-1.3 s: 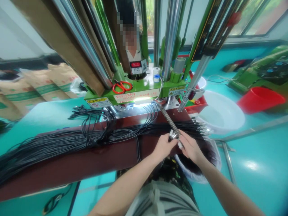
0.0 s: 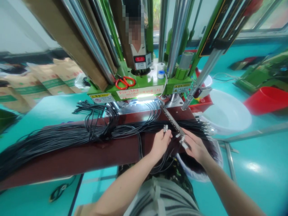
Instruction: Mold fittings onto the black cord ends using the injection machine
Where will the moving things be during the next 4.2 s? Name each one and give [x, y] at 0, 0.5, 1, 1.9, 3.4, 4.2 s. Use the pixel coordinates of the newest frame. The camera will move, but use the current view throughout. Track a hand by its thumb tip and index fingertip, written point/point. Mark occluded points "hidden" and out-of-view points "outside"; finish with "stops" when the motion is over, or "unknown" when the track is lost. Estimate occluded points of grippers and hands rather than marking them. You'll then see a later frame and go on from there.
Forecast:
metal jig bar: [173, 122] [172, 123] [172, 123] [172, 125] [168, 130] [171, 128]
bunch of black cords with metal tips: [164, 160] [166, 161] [165, 160] [164, 161] [160, 162] [158, 163]
left hand: [170, 129]/[170, 137] [175, 133]/[171, 138] [176, 131]/[172, 138] [168, 128]/[165, 134] [162, 129]/[161, 137] [192, 184]/[190, 184]
right hand: [184, 134]/[179, 129] [183, 137]/[177, 130] [184, 144]/[176, 131] [182, 135]/[177, 130] [180, 139]/[174, 132] [183, 138]/[177, 131]

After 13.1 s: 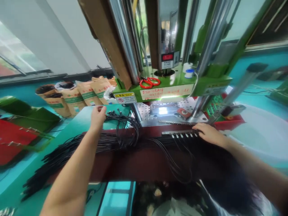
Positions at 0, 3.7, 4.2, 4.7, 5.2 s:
bunch of black cords with metal tips: [182, 162] [170, 121] [171, 124] [170, 123] [171, 121]
left hand: [107, 107]/[106, 105] [162, 108]/[163, 108] [167, 107]/[169, 106] [166, 105]/[166, 103] [167, 107]/[166, 104]
right hand: [199, 130]/[192, 128] [171, 106]/[170, 108] [164, 104]/[164, 103] [167, 105]/[165, 105] [169, 106]/[167, 106]

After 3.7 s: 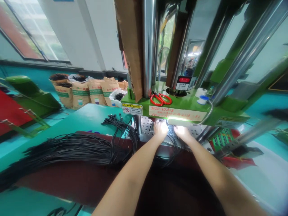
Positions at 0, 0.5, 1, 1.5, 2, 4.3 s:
bunch of black cords with metal tips: [172, 144] [173, 150] [171, 146] [173, 145] [175, 144] [171, 141]
left hand: [165, 125]/[167, 126] [171, 126]/[172, 126] [170, 124]/[171, 122] [171, 127]/[171, 122] [172, 126]/[169, 121] [139, 192]/[145, 185]
right hand: [175, 126]/[173, 127] [168, 122]/[168, 121] [171, 123]/[168, 123] [173, 126]/[171, 125] [173, 125]/[170, 125] [175, 122]/[172, 122]

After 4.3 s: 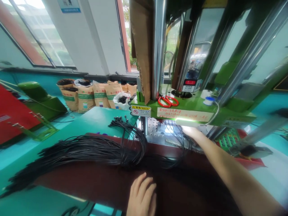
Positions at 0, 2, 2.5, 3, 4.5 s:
bunch of black cords with metal tips: [179, 141] [183, 151] stops
left hand: [150, 192]/[155, 185] [125, 202]/[119, 193] [123, 202]/[118, 194] [125, 205]/[117, 193] [212, 182]/[209, 176]

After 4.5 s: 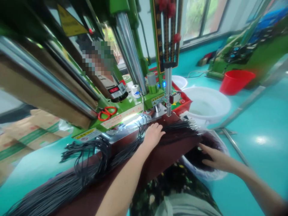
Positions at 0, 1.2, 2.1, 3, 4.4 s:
bunch of black cords with metal tips: hidden [164, 122] [169, 122] [169, 140] [167, 154]
left hand: [165, 132]/[163, 130] [158, 128]/[157, 131] [160, 129]/[159, 136] [158, 143]/[164, 137] [175, 151]/[174, 153]
right hand: [204, 159]/[197, 142] [177, 115]/[172, 113] [186, 105]/[185, 118] [181, 136]/[176, 124] [156, 134]/[159, 145]

